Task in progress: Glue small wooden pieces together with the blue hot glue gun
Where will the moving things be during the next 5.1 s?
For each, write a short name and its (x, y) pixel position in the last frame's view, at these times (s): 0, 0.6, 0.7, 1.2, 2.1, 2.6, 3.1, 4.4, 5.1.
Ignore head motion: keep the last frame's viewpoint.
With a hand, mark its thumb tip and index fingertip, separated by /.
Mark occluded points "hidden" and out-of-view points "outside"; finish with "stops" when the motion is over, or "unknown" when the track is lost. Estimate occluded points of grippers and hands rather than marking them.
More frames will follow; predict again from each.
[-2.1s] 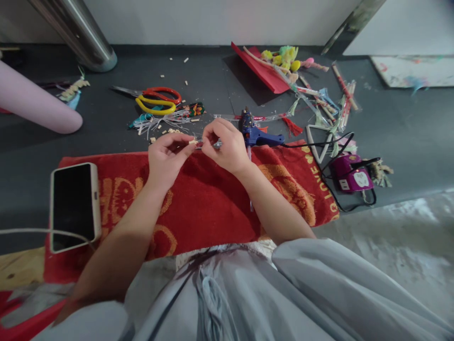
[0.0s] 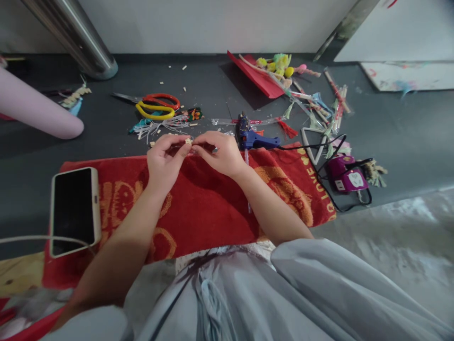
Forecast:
blue hot glue gun: (250, 138) (250, 138) (250, 138) (249, 136) (256, 118) (261, 109) (230, 129) (253, 102) (273, 91)
small pale wooden piece assembly: (189, 141) (186, 139) (186, 138) (186, 139) (185, 139) (184, 139) (193, 146) stops
long clear plastic sleeve with red contents: (248, 122) (248, 122) (248, 122) (248, 122) (231, 105) (237, 90) (232, 109) (215, 115) (218, 127)
left hand: (191, 145)/(188, 138) (188, 142)/(185, 137) (188, 142)/(185, 137) (188, 142)/(185, 137) (187, 142)/(184, 137) (187, 141)/(184, 137) (196, 150)/(196, 145) stops
right hand: (192, 145)/(192, 148) (270, 137)/(261, 130) (270, 143)/(263, 131) (262, 144)/(256, 132) (252, 127)/(254, 130) (253, 119)/(254, 124) (242, 142)/(231, 126) (239, 115)/(237, 106) (252, 112)/(260, 104)

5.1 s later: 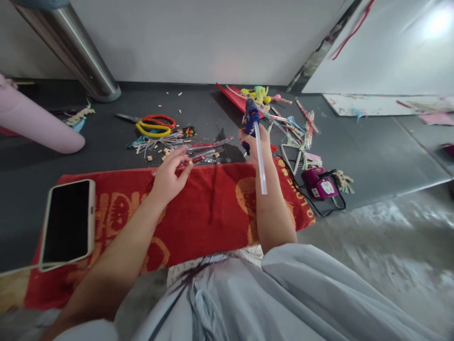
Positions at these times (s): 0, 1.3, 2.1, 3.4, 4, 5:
blue hot glue gun: (251, 118) (256, 118) (247, 119) (242, 122) (244, 122) (240, 125)
long clear plastic sleeve with red contents: (210, 144) (221, 120) (213, 114) stops
left hand: (191, 165)/(191, 162) (215, 129)/(216, 127) (229, 122)/(228, 121) (224, 127)/(221, 126) (219, 133)/(214, 132) (203, 132)/(202, 132)
right hand: (238, 132)/(245, 126) (249, 127)/(248, 126) (240, 130)/(240, 129) (234, 136)/(236, 130) (236, 135)/(237, 130) (234, 139)/(237, 134)

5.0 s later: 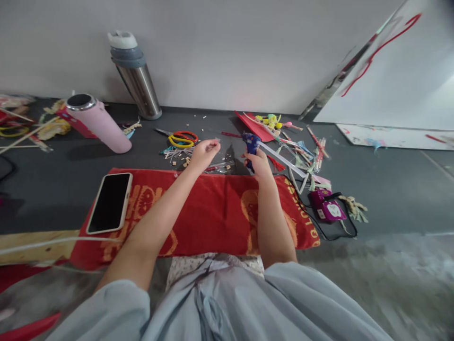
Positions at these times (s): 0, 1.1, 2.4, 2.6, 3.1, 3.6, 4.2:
blue hot glue gun: (251, 143) (278, 137) (242, 143) (237, 146) (233, 148) (231, 151) (231, 152)
left hand: (220, 146)/(219, 146) (245, 130)/(246, 131) (204, 151)/(201, 150) (199, 151)/(197, 150) (198, 154)/(197, 151) stops
right hand: (245, 154)/(247, 150) (264, 144)/(268, 142) (233, 154)/(232, 154) (228, 156)/(229, 158) (226, 157)/(230, 164) (223, 161)/(228, 171) (224, 163)/(230, 171)

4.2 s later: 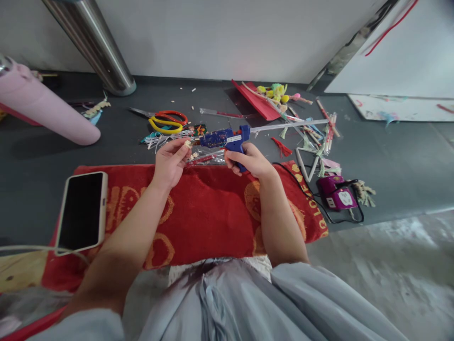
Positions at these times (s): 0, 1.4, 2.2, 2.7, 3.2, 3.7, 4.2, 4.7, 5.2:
blue hot glue gun: (231, 139) (234, 139) (234, 140) (234, 139) (235, 140) (236, 140) (252, 134) (254, 146) (250, 151)
small pale wooden piece assembly: (188, 143) (189, 144) (189, 144) (189, 144) (189, 143) (189, 143) (185, 140) (181, 139) (177, 138)
left hand: (189, 147)/(186, 140) (191, 149)/(186, 141) (190, 148)/(186, 141) (190, 148)/(186, 141) (190, 148)/(185, 141) (190, 148)/(185, 141) (186, 145)/(180, 138) (183, 143)/(178, 135) (179, 140)/(174, 133)
right hand: (222, 154)/(230, 163) (223, 153)/(231, 164) (223, 154)/(232, 164) (223, 154)/(232, 164) (224, 155)/(231, 163) (225, 154)/(233, 162) (249, 148)/(249, 135) (265, 156)/(264, 145) (241, 146)/(239, 141)

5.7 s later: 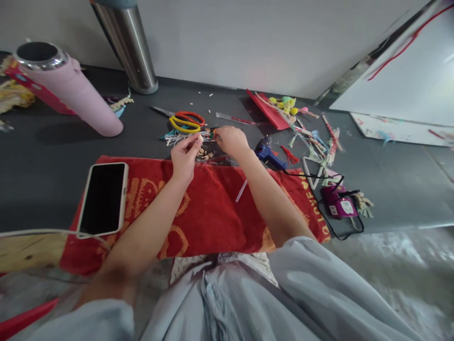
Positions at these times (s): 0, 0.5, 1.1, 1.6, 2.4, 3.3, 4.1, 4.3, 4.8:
small pale wooden piece assembly: (200, 137) (200, 137) (214, 146) (220, 149) (220, 151) (218, 159) (212, 160) (216, 161) (227, 149)
left hand: (203, 139)/(200, 134) (203, 139)/(199, 134) (215, 149)/(214, 142) (220, 154)/(219, 146) (221, 153)/(219, 148) (219, 149)/(213, 151) (215, 146)/(209, 149) (215, 146)/(209, 149) (214, 146)/(206, 152)
right hand: (219, 137)/(215, 138) (216, 139)/(213, 139) (226, 150)/(224, 152) (223, 152)/(223, 153) (224, 151)/(223, 155) (226, 149)/(224, 151) (218, 164)/(216, 162) (220, 161)/(218, 161) (229, 147)/(226, 145)

